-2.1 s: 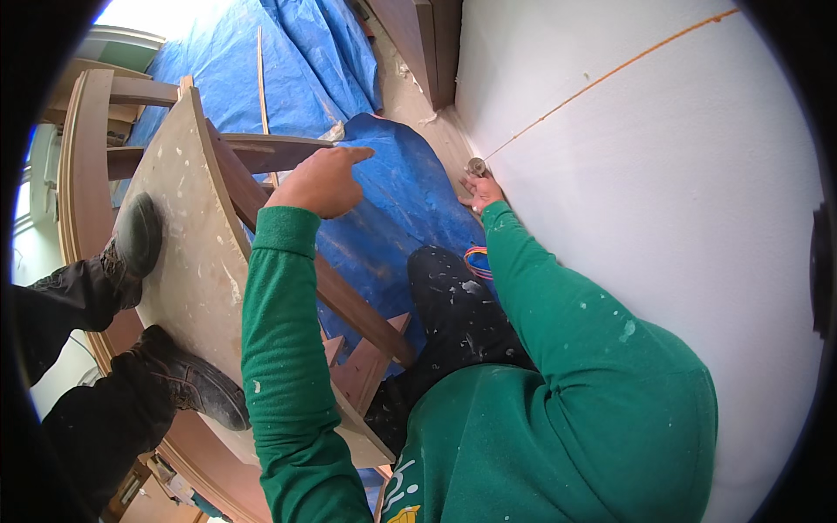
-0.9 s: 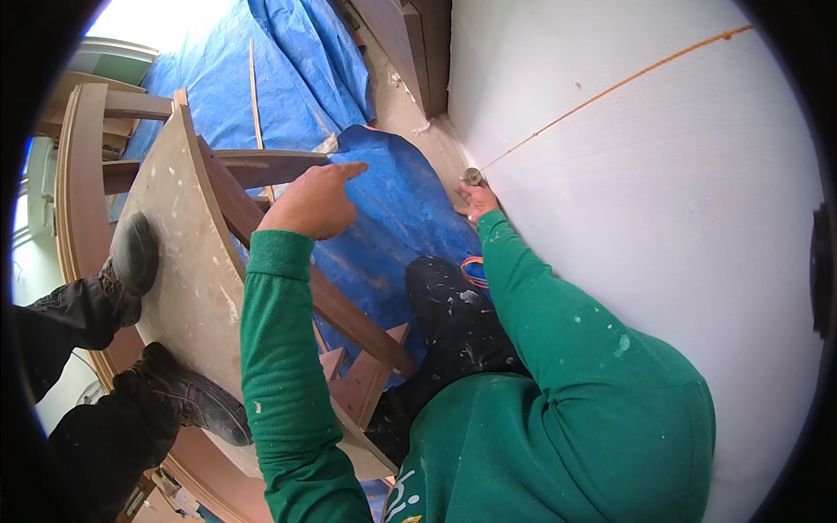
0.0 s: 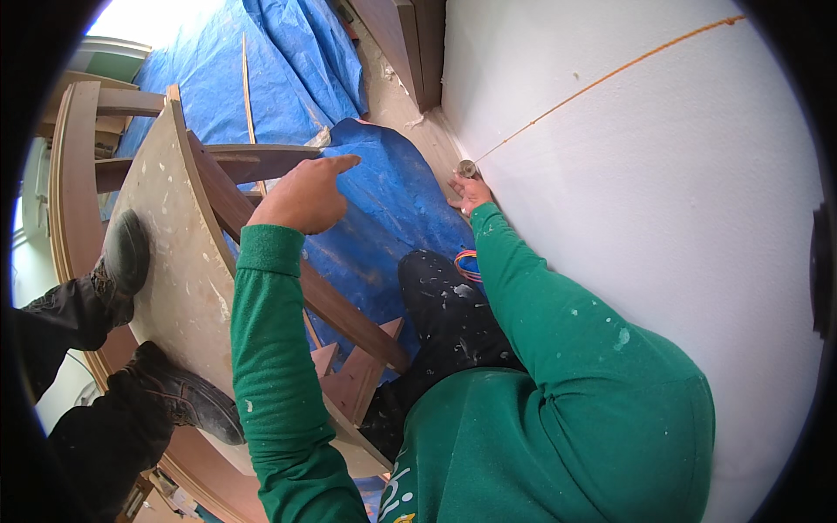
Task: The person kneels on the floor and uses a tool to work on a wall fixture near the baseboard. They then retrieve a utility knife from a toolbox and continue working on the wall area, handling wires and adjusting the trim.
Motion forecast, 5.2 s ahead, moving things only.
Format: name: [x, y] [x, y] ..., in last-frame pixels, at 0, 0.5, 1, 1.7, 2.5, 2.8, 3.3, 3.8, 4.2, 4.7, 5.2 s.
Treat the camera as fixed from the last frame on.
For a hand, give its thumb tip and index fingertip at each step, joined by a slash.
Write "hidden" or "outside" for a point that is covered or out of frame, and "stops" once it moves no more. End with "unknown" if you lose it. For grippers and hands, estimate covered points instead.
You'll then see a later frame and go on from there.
left hand: [324, 188]/[350, 158] [325, 189]/[351, 158] [314, 201]/[336, 154] [370, 266]/[381, 186] [293, 35]/[314, 1] [282, 32]/[237, 6] [324, 171]/[307, 130] [315, 177]/[304, 137] [387, 218]/[393, 173] [345, 70]/[303, 6] [356, 49]/outside
right hand: [453, 173]/[459, 167] [453, 175]/[460, 168] [454, 177]/[457, 172] [445, 204]/[452, 205] [448, 213]/[449, 212] stops

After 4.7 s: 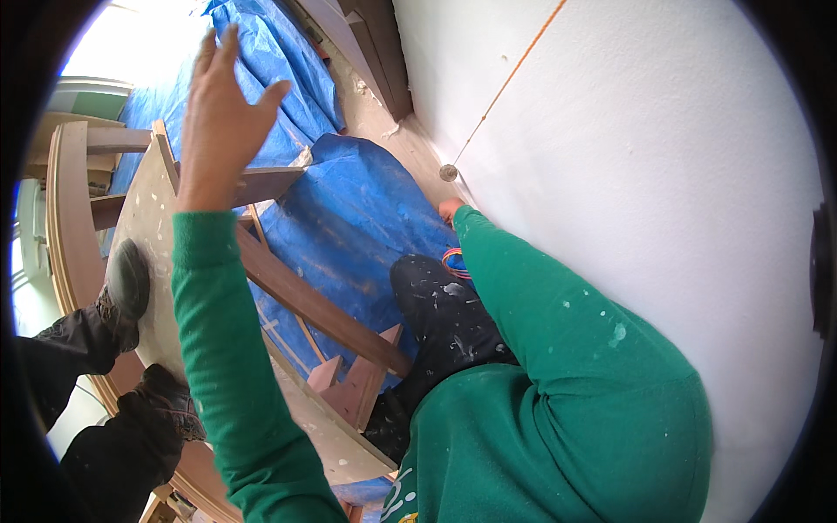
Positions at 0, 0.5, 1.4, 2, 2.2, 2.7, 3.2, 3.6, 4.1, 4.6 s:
left hand: [308, 91]/[266, 37] [316, 70]/[283, 19] [334, 91]/[317, 43] [350, 162]/[341, 121] [344, 134]/[332, 100] [348, 165]/[344, 143] [357, 152]/[338, 90] [347, 122]/[329, 69] [352, 178]/[355, 142] [355, 147]/[352, 99]
right hand: [443, 220]/[443, 222] [441, 215]/[441, 219] [441, 213]/[441, 217] [449, 224]/[448, 221] [460, 229]/[457, 223] stops

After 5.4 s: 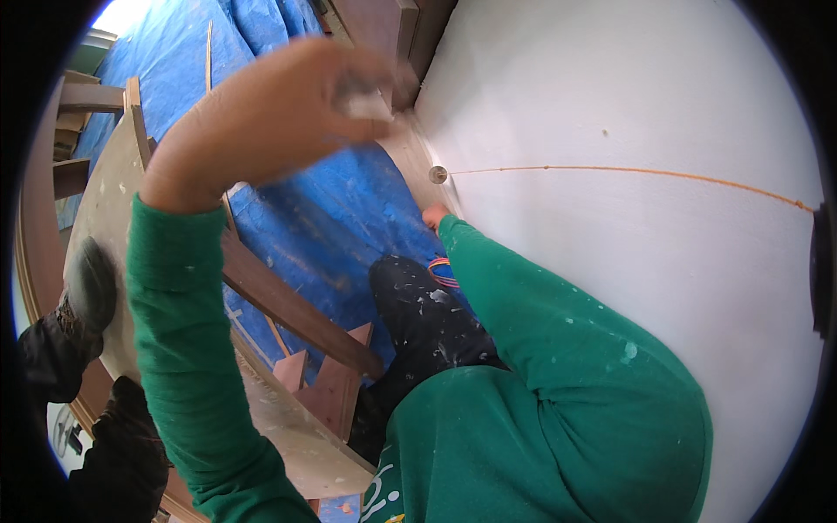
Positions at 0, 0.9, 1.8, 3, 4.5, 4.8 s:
left hand: [388, 137]/[397, 76] [352, 140]/[344, 99] [379, 166]/[386, 131] [331, 142]/[333, 115] [326, 148]/[329, 124] [323, 149]/[329, 127]
right hand: [421, 217]/[422, 220] [417, 217]/[416, 222] [420, 218]/[422, 220] [427, 218]/[427, 206] [419, 197]/[430, 177] [419, 196]/[429, 177]

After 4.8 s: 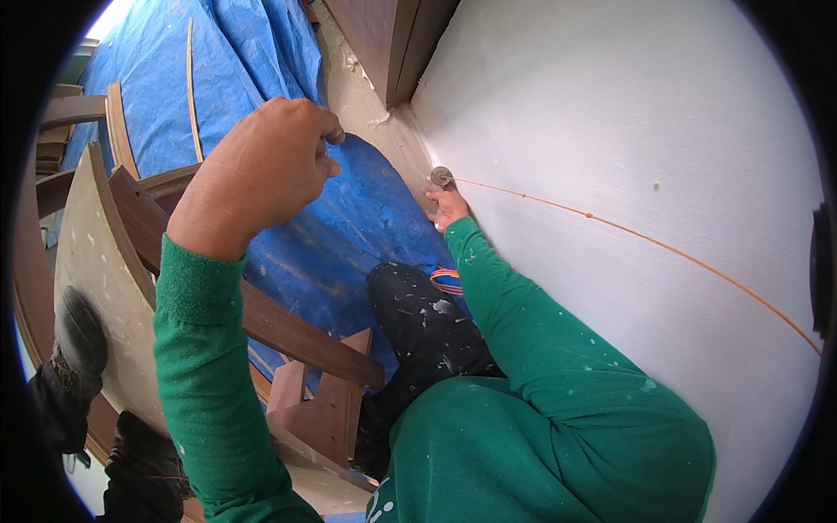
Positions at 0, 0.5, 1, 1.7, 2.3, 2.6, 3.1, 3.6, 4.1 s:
left hand: [320, 163]/[326, 134] [322, 164]/[326, 139] [319, 163]/[325, 141] [322, 167]/[325, 145] [321, 170]/[324, 146] [321, 168]/[324, 144] [312, 165]/[318, 142] [364, 140]/[377, 77] [363, 222]/[361, 150]

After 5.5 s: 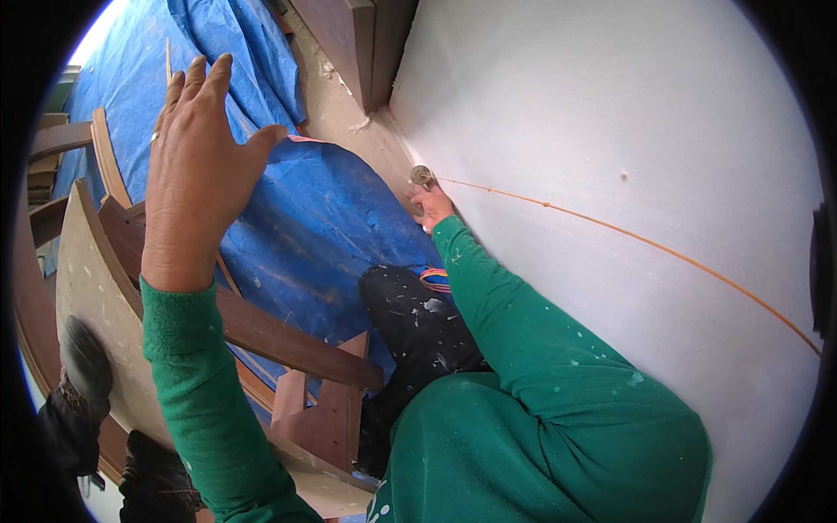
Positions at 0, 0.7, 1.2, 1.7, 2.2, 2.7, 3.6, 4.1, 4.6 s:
right hand: [411, 204]/[421, 173] [412, 198]/[421, 171] [409, 194]/[421, 168] [406, 188]/[418, 168] [405, 181]/[420, 171] [405, 182]/[417, 170] [398, 212]/[409, 209] [401, 205]/[412, 204] unknown

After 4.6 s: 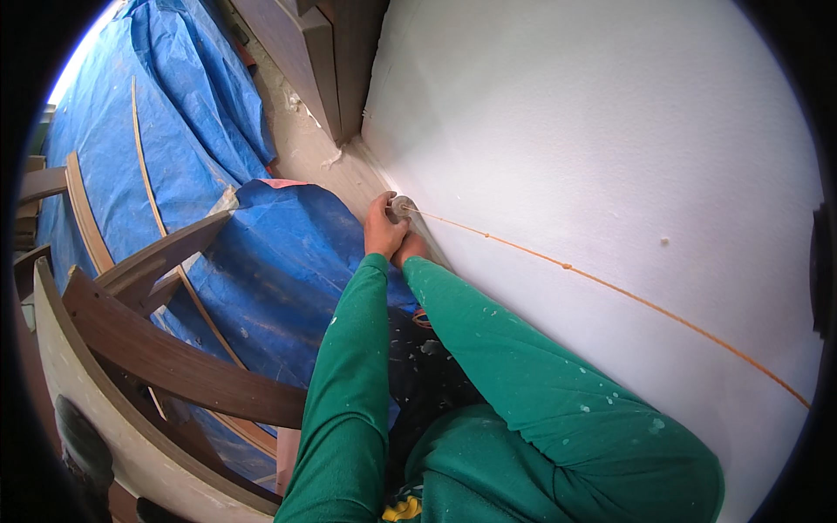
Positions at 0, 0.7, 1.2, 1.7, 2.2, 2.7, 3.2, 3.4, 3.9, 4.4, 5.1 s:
left hand: [407, 219]/[392, 194] [403, 220]/[397, 199] [402, 218]/[398, 200] [403, 218]/[398, 199] [403, 218]/[398, 198] [403, 218]/[397, 198] [399, 221]/[391, 193] [386, 222]/[377, 189] [329, 194]/[345, 171] [225, 244]/[238, 201] [212, 239]/[223, 185]

